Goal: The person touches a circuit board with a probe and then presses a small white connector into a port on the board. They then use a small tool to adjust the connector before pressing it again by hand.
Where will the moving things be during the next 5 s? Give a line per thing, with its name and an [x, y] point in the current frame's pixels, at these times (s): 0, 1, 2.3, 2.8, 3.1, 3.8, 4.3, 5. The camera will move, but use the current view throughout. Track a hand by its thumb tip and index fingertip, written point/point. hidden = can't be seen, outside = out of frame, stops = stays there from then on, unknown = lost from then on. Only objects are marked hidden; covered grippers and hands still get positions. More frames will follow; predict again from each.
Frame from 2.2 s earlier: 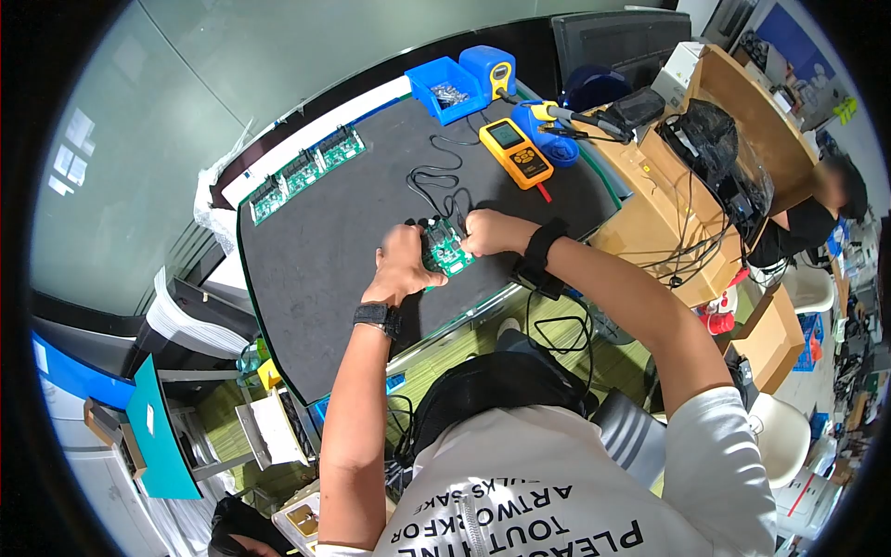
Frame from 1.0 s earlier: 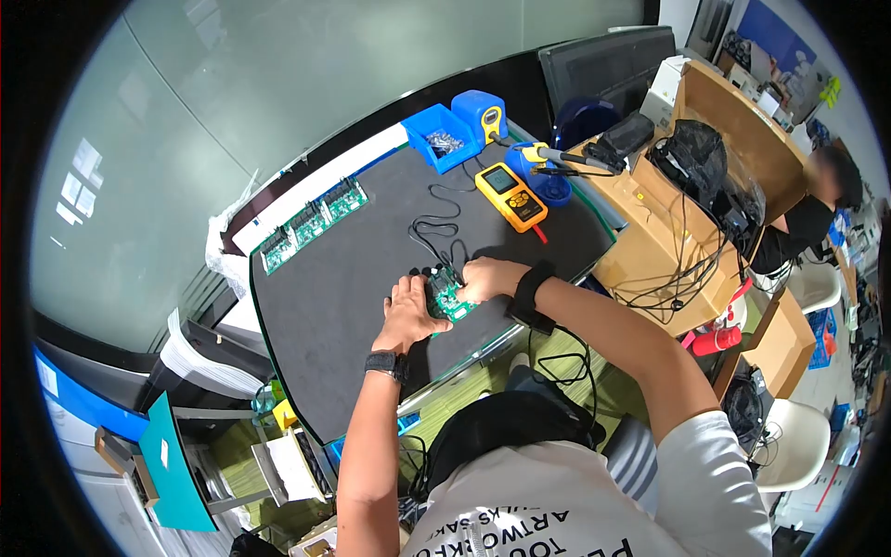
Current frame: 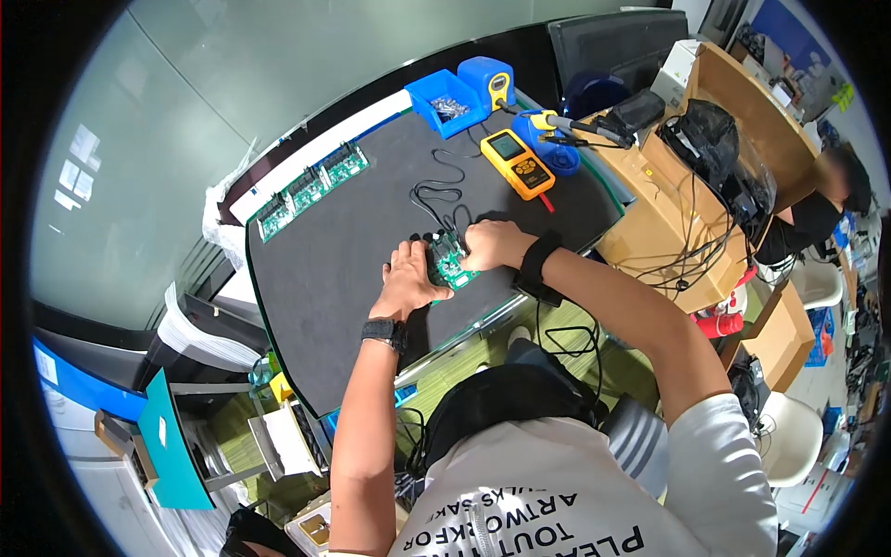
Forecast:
green circuit board: [451, 260] [451, 261] [452, 261] [452, 260] [447, 266] [436, 259] [431, 251] [430, 251]
metal-tipped probe with black cable: [464, 248] [466, 248] [472, 242] [471, 242] [471, 236] [472, 220] [468, 210] [464, 208]
left hand: [448, 298]/[423, 245] [447, 298]/[425, 244] [448, 299]/[425, 246] [447, 299]/[424, 246] [442, 310]/[415, 246] [434, 296]/[404, 241] [424, 280]/[398, 243] [423, 280]/[401, 241]
right hand: [472, 266]/[475, 251] [466, 266]/[474, 251] [466, 257]/[482, 251] [468, 255]/[482, 252] [470, 248]/[474, 244] [467, 226]/[469, 229] [463, 220]/[459, 217] [461, 218]/[452, 203]

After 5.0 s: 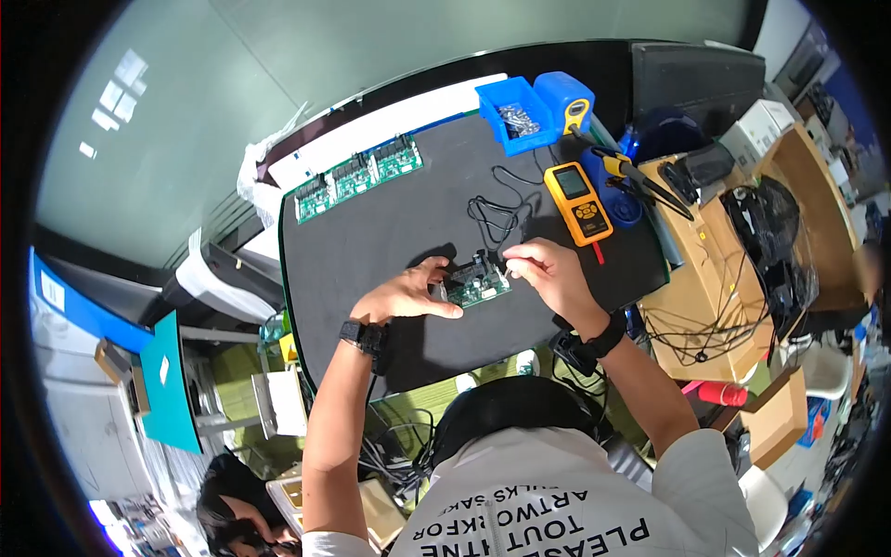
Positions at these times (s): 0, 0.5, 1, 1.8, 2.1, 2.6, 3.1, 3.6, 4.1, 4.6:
metal-tipped probe with black cable: [518, 255] [525, 265] [501, 262] [501, 279] stops
right hand: [512, 265]/[506, 246] [528, 273]/[523, 268] [518, 273]/[498, 258] [512, 290]/[512, 289] [509, 294]/[512, 295] [504, 297]/[514, 301] [503, 292]/[508, 292] stops

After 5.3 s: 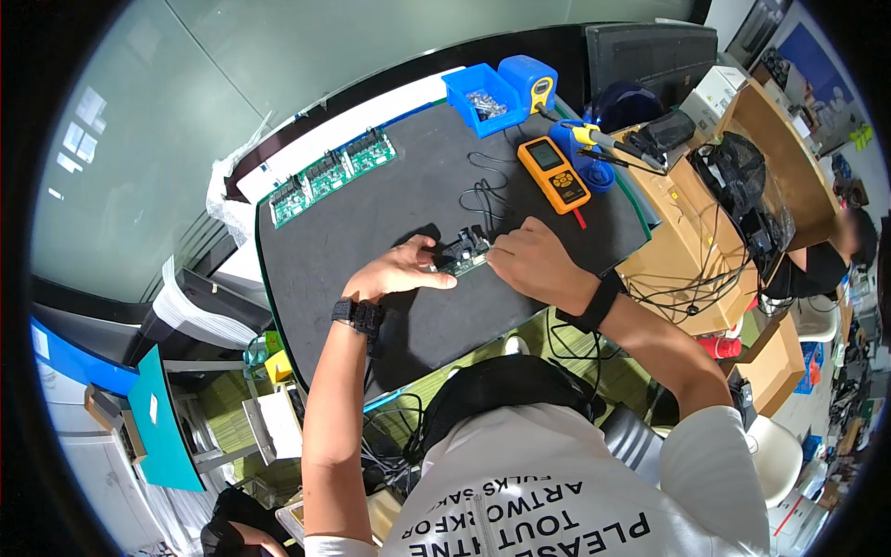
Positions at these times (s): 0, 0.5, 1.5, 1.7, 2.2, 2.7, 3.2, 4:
green circuit board: [461, 252] [461, 253] [470, 269] stops
metal-tipped probe with black cable: [489, 248] [489, 249] [502, 298] stops
left hand: [453, 283]/[434, 245] [453, 285]/[433, 246] [462, 307]/[441, 255] stops
right hand: [496, 264]/[503, 264] [495, 265]/[499, 264] [501, 302]/[502, 314] [499, 300]/[498, 312] stops

